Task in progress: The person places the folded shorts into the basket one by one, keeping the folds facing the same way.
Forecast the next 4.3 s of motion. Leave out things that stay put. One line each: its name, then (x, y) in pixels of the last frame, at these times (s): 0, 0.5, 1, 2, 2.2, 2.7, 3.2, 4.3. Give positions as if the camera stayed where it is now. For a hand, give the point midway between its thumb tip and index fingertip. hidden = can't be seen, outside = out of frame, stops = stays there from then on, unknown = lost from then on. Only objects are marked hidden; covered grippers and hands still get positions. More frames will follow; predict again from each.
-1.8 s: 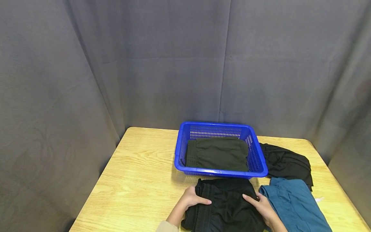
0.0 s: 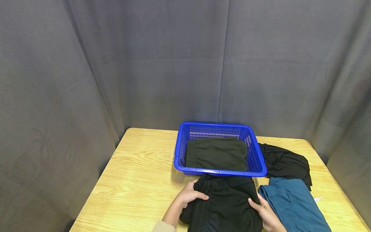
folded black shorts: (224, 206) (225, 205) (225, 204) (228, 203) (228, 202) (228, 201) (228, 197) (228, 191)
left hand: (208, 187) (207, 184) (207, 183) (207, 182) (207, 182) (203, 177) (203, 173) (202, 166)
right hand: (245, 189) (247, 190) (247, 190) (251, 189) (251, 188) (253, 188) (253, 182) (253, 173)

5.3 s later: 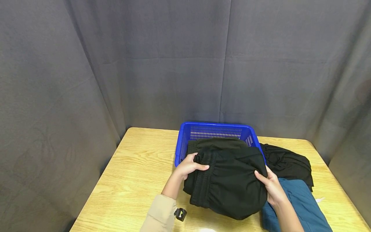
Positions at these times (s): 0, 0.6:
folded black shorts: (228, 181) (230, 169)
left hand: (207, 160) (209, 150)
right hand: (252, 163) (253, 154)

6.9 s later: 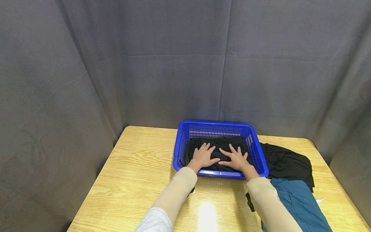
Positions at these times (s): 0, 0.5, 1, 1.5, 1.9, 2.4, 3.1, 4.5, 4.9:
left hand: (215, 151) (215, 154) (210, 153) (207, 154) (207, 153) (208, 153) (205, 152) (209, 160) (210, 165)
right hand: (219, 153) (220, 157) (229, 158) unknown

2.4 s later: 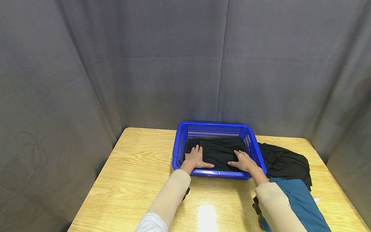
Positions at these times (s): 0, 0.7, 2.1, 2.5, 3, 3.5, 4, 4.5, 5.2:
left hand: (206, 153) (203, 152) (207, 160) (209, 165) (213, 168) (221, 175) (228, 182) (233, 191) (240, 195)
right hand: (229, 155) (230, 154) (234, 168) (237, 172) (245, 177) (254, 182) (267, 188) (280, 194) (296, 197)

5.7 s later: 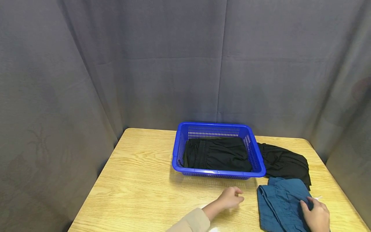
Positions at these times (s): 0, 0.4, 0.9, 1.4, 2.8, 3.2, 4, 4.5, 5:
folded teal shorts: (288, 206) (288, 206) (289, 206) (282, 206) (273, 208) (275, 208) hidden (258, 200) (251, 204)
left hand: (241, 191) (242, 192) (247, 195) (248, 193) (248, 193) (245, 190) (239, 186) (244, 178) unknown
right hand: (300, 197) (304, 198) (304, 197) (298, 197) (287, 190) (290, 184) (283, 177) (274, 175) (266, 175)

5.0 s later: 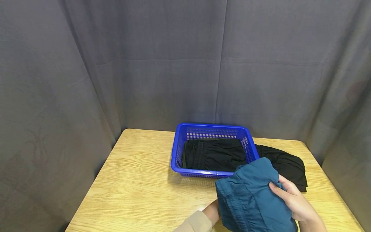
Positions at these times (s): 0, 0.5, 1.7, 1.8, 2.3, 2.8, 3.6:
folded teal shorts: (254, 197) (253, 197) (249, 195) (246, 193) (238, 188) (233, 179) hidden
right hand: (264, 176) (265, 176) (264, 171) (262, 170) (255, 166) (250, 160) unknown

